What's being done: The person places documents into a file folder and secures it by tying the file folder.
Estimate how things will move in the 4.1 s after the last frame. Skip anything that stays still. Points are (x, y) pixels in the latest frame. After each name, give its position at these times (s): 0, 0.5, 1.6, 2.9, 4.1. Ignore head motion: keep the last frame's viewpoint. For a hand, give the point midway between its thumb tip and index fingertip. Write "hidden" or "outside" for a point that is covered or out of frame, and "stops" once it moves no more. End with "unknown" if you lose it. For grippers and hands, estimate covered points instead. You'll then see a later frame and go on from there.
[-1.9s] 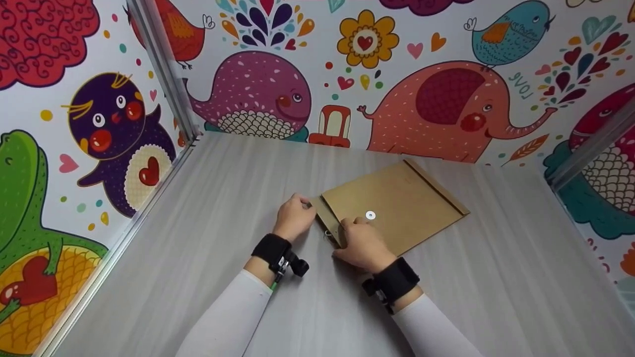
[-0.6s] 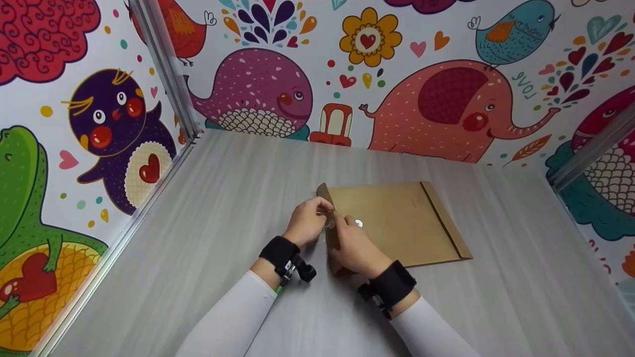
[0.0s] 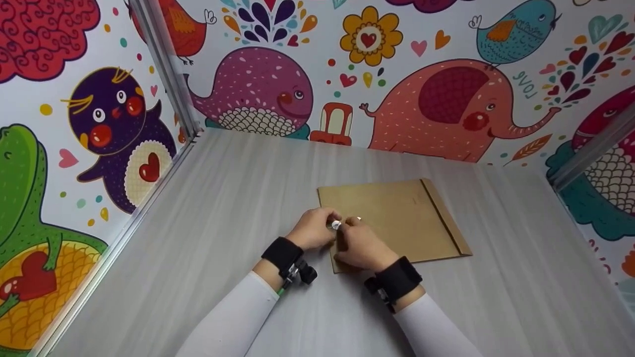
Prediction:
brown string-tie file folder: (391, 222) (395, 226) (400, 228) (402, 221) (361, 213)
left hand: (336, 229) (330, 247) (339, 231) (346, 213) (306, 194)
right hand: (339, 247) (339, 246) (352, 242) (383, 194) (402, 216)

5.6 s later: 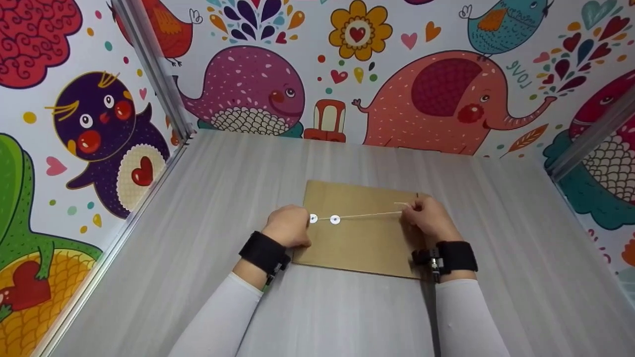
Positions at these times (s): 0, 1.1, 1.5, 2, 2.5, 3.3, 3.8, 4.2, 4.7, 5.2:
left hand: (303, 243) (336, 276) (338, 274) (338, 275) (339, 274) (338, 274) stops
right hand: (404, 217) (403, 201) (356, 230) (360, 223) (361, 223) (361, 218) (361, 237) (345, 251) (345, 256) (344, 226)

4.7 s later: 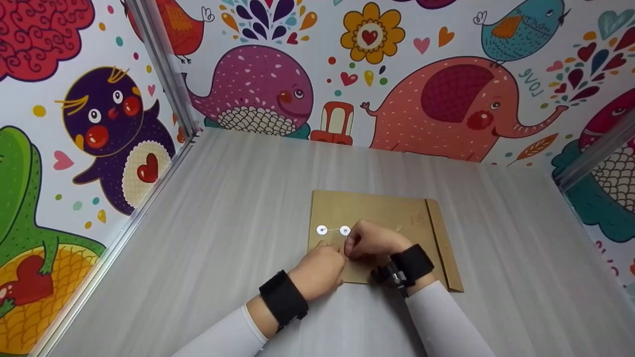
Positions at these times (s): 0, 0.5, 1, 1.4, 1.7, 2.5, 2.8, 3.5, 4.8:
left hand: (338, 280) (338, 279) (340, 278) (336, 278) (335, 278) (346, 250) (347, 250) (345, 247) (298, 245)
right hand: (350, 260) (350, 230) (325, 231) (331, 228) (331, 224) (329, 219) (328, 219) (330, 221) (333, 223)

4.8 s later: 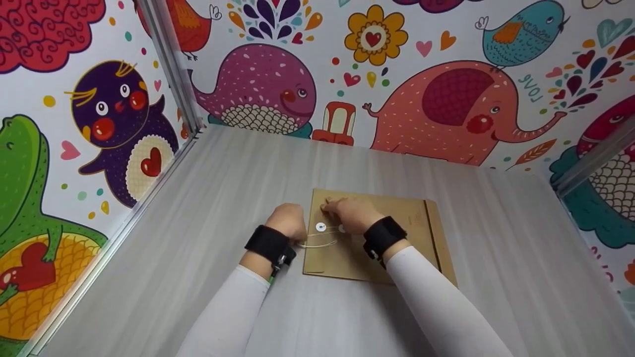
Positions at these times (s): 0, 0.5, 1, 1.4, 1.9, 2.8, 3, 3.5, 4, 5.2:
brown string-tie file folder: (377, 238) (383, 248) (374, 264) (376, 264) (394, 255) (402, 258) stops
left hand: (297, 241) (294, 222) (307, 218) (303, 221) (328, 251) (347, 274) (348, 275) (348, 275) (347, 275) (348, 282)
right hand: (332, 221) (333, 232) (333, 242) (333, 242) (347, 239) (339, 234) (344, 233) (344, 235) (354, 237) (368, 231)

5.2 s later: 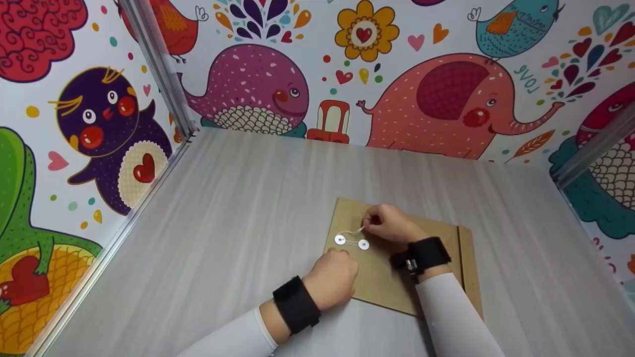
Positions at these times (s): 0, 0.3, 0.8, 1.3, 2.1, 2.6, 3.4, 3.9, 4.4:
brown string-tie file folder: (402, 260) (402, 260) (402, 260) (398, 250) (391, 239) stops
left hand: (346, 284) (347, 284) (347, 289) (350, 288) (343, 276) (342, 276) (341, 276) (344, 255) (342, 251)
right hand: (365, 231) (368, 231) (381, 230) (384, 228) (377, 223) (375, 235) (359, 259) (373, 242) (372, 241)

